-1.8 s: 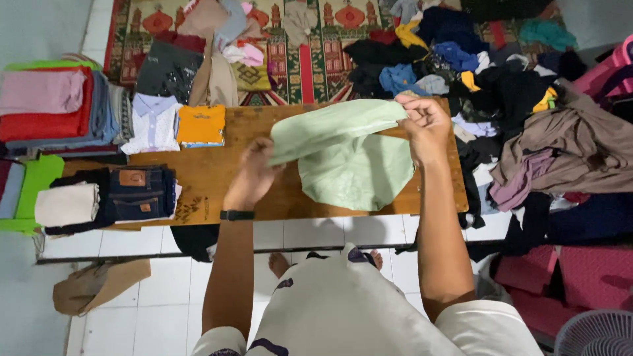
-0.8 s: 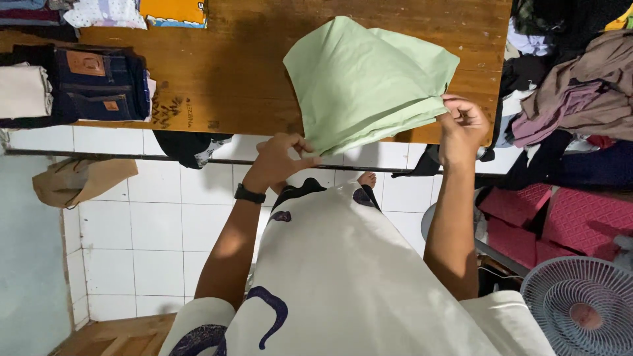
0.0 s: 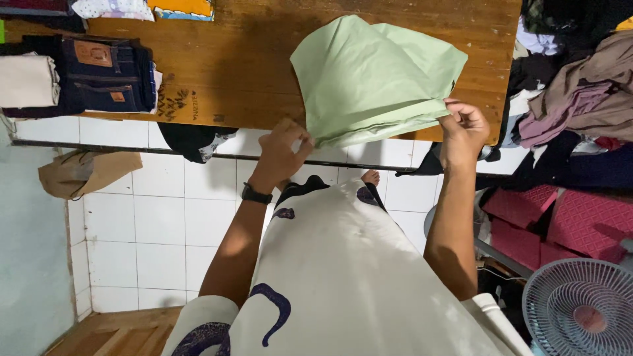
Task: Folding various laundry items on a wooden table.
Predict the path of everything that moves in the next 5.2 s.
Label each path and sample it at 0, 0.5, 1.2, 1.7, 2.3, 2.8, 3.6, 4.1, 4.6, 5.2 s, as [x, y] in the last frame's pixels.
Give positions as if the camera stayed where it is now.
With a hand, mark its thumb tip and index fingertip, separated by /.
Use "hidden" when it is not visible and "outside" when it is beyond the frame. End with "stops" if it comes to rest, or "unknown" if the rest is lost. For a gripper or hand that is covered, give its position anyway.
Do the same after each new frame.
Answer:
left hand: [313, 146]/[309, 147] [305, 130]/[301, 122] [314, 128]/[305, 112] [285, 119]/[281, 110] [295, 127]/[290, 123] [295, 117]/[284, 127] [283, 119]/[280, 116] [287, 127]/[291, 121] [303, 128]/[284, 129] [288, 124]/[275, 130]
right hand: [442, 113]/[451, 108] [445, 118]/[450, 111] [445, 118]/[453, 111] [438, 121]/[444, 112] [437, 134]/[443, 127] [444, 128]/[452, 125] [442, 114]/[453, 116] [443, 103]/[457, 98] [447, 99]/[459, 95] [436, 102]/[446, 98]

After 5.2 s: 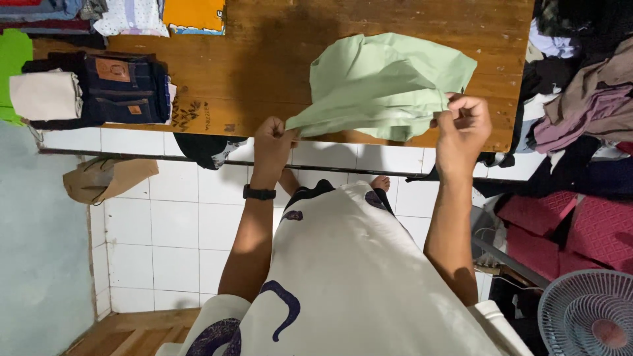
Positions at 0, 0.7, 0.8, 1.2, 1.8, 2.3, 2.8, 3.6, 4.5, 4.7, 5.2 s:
light green pillowcase: [386, 87] [387, 86] [387, 87] [383, 88] [380, 91] [390, 85] [397, 50] outside outside outside [414, 35]
left hand: [295, 131]/[282, 137] [291, 125]/[280, 130] [289, 127]/[280, 132] [298, 118]/[288, 119] [290, 116]/[279, 125] [287, 115]/[283, 109] outside unknown
right hand: [444, 110]/[455, 106] [448, 104]/[460, 101] [447, 105]/[459, 102] [449, 105]/[461, 96] [431, 123]/[443, 119] [460, 95]/[469, 91] outside unknown

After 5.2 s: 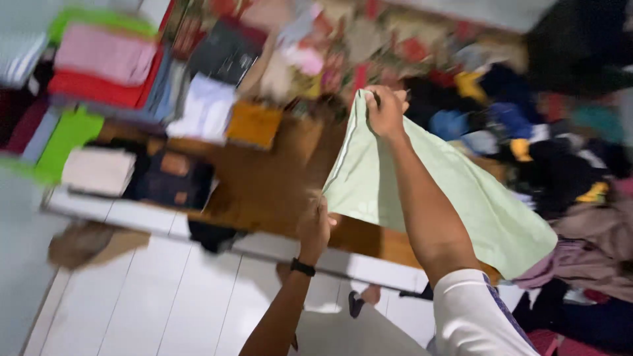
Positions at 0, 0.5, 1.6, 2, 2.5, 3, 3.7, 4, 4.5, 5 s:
light green pillowcase: [440, 183] [394, 201] [411, 219] [400, 218] [439, 203] [447, 202] [445, 202] [445, 201] [452, 198] [453, 202]
left hand: [324, 202]/[330, 206] [279, 228]/[284, 233] [353, 207]/[344, 186] [454, 228]/[455, 205] [453, 223]/[453, 199] [453, 221]/[454, 198] [456, 221]/[457, 198] [457, 221]/[456, 199] [459, 219]/[458, 197] [460, 216]/[461, 195]
right hand: [367, 95]/[367, 90] [302, 149]/[310, 129] [490, 247]/[507, 238] [540, 237]/[535, 240] [529, 229]/[527, 230] [531, 235]/[531, 244] [528, 225]/[532, 217] [535, 216]/[538, 215] [533, 219]/[542, 221] [518, 227]/[523, 220]

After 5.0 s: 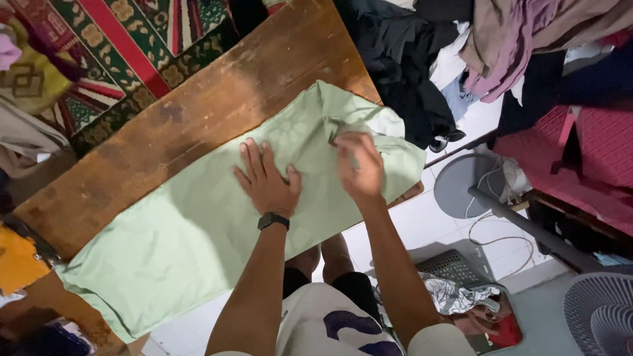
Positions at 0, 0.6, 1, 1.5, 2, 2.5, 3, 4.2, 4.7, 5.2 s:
light green pillowcase: [242, 208] [233, 228] [237, 244] [236, 255] [236, 237] [218, 298] [176, 304] [176, 254] [203, 225] [182, 251]
left hand: [288, 167]/[264, 144] [309, 164]/[283, 143] [338, 156]/[332, 151] [350, 166]/[344, 163] [297, 134]/[291, 131] [267, 156]/[273, 147] [109, 277]/[90, 270] [148, 300]/[137, 300] [180, 281]/[157, 282] [196, 295]/[192, 295]
right hand: [338, 152]/[334, 144] [358, 114]/[354, 104] [362, 154]/[365, 144] [369, 163]/[368, 145] [409, 172]/[411, 166] [373, 289]/[362, 266] outside/[183, 336] [250, 237]/[255, 229] [286, 191]/[293, 180] [126, 238]/[113, 228]

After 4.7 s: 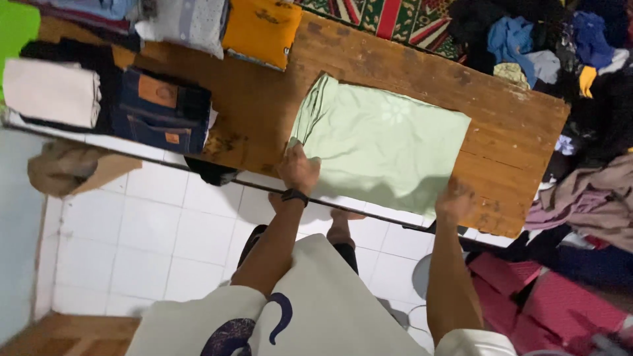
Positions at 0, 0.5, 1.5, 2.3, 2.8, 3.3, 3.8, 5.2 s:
light green pillowcase: [378, 146] [354, 145] [357, 131] [355, 157] [387, 159] [373, 148] [417, 113] [410, 122]
left hand: [316, 161]/[296, 142] [297, 182]/[284, 178] [275, 167]/[266, 160] [281, 184]/[279, 181] [279, 144]/[257, 135] [400, 261]/[402, 253] [389, 190]/[388, 179] [329, 180]/[327, 182]
right hand: [442, 185]/[452, 183] [326, 93]/[327, 76] [313, 74]/[313, 65] [368, 106]/[379, 97] [524, 114]/[574, 91] [498, 124]/[496, 116] [457, 174]/[474, 160] [343, 193]/[337, 187]

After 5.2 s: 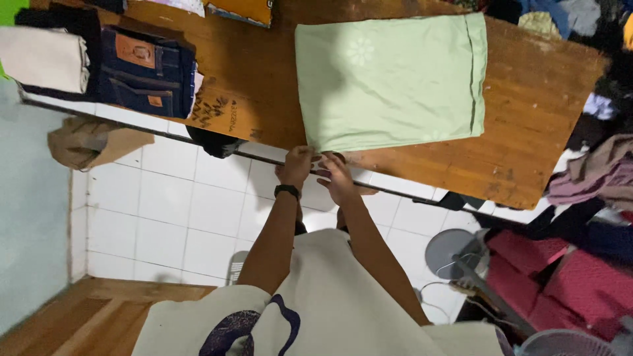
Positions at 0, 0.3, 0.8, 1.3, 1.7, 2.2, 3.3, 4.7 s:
light green pillowcase: [392, 81] [385, 94] [406, 117] [433, 131] [509, 148] [606, 46] [422, 152] [449, 97]
left hand: [312, 148]/[312, 151] [315, 161]/[316, 164] [317, 125]/[316, 122] [348, 134]/[340, 122] [421, 77]/[415, 54] outside [369, 144]/[364, 141] [405, 80]/[409, 54]
right hand: [326, 160]/[322, 155] [327, 165]/[321, 161] [390, 201]/[385, 195] [491, 211]/[485, 207] outside outside [469, 200]/[472, 196] [498, 122]/[509, 110]

